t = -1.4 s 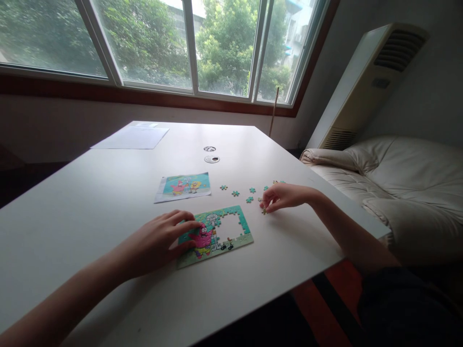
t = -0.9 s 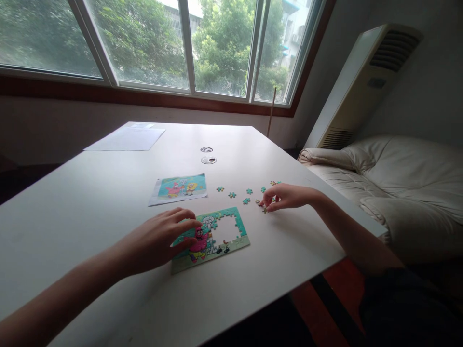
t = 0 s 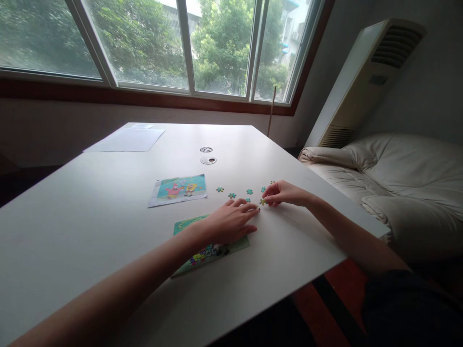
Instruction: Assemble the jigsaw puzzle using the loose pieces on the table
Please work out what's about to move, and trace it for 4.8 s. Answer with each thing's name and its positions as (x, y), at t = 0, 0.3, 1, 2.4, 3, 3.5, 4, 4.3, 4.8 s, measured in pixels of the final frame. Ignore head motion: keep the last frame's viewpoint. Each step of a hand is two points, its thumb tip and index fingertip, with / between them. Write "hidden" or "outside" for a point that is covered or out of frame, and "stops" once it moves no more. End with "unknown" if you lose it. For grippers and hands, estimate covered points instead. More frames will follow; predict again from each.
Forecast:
yellow patterned puzzle piece: (263, 201) (259, 207) stops
yellow and red puzzle piece: (273, 182) (273, 182) (273, 182) (273, 182) (273, 182) (273, 182) (273, 182) (274, 183) (269, 207)
left hand: (256, 228)/(261, 214) (251, 232)/(258, 216) (250, 230)/(257, 216) (245, 218)/(248, 215) (214, 195)/(227, 192) (213, 197)/(229, 200) (209, 196)/(220, 193) stops
right hand: (263, 202)/(262, 201) (259, 207)/(260, 205) (258, 208)/(258, 208) (262, 204)/(262, 205) (275, 185)/(277, 186) (281, 180)/(283, 181) (277, 183)/(274, 180) (275, 184)/(274, 181) (272, 209)/(271, 207)

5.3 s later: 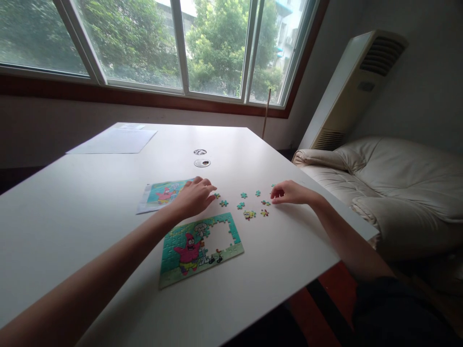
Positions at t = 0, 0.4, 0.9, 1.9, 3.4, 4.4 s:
dark multicolored puzzle piece: (265, 202) (265, 203) (264, 206) (241, 227) (219, 213) (211, 241)
teal and yellow puzzle piece: (217, 196) (217, 197) (240, 211) (250, 239) (250, 239) hidden
left hand: (214, 196)/(217, 193) (215, 197)/(217, 197) (235, 213)/(237, 210) (224, 232)/(224, 236) (218, 221)/(219, 223) (192, 251)/(196, 248)
right hand: (273, 203)/(272, 202) (270, 206)/(269, 204) (270, 210)/(270, 207) (246, 226)/(239, 225) (222, 223)/(221, 213) (209, 248)/(210, 240)

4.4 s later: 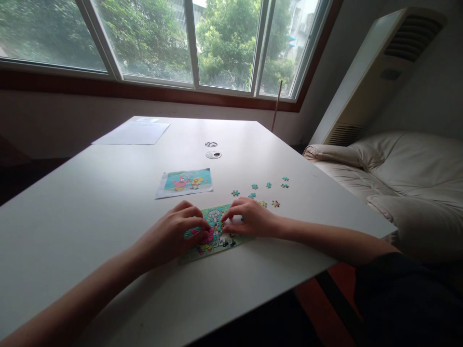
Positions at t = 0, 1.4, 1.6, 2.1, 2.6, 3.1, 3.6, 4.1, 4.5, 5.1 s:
left hand: (208, 233)/(211, 231) (208, 233)/(211, 232) (207, 232)/(211, 232) (207, 232)/(211, 232) (207, 233)/(211, 231) (208, 233)/(211, 231) (208, 238)/(214, 238) (207, 242)/(217, 242) stops
right hand: (223, 231)/(223, 224) (229, 227)/(227, 221) (229, 229)/(227, 222) (229, 229)/(227, 223) (229, 230)/(227, 223) (226, 239)/(225, 232) (226, 234)/(224, 231) (224, 236)/(221, 236) (224, 235)/(222, 235) (246, 209)/(238, 204)

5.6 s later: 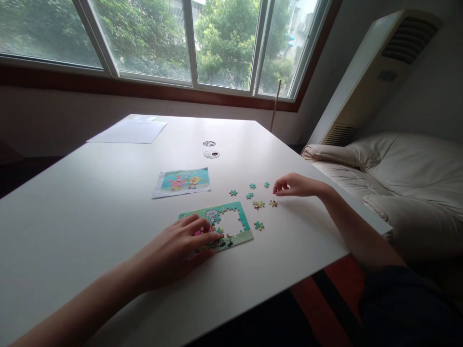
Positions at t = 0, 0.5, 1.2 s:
left hand: (209, 247)/(224, 240) (206, 238)/(214, 236) (205, 235)/(211, 235)
right hand: (277, 195)/(275, 196) (265, 230)/(266, 223) (265, 225)/(261, 225)

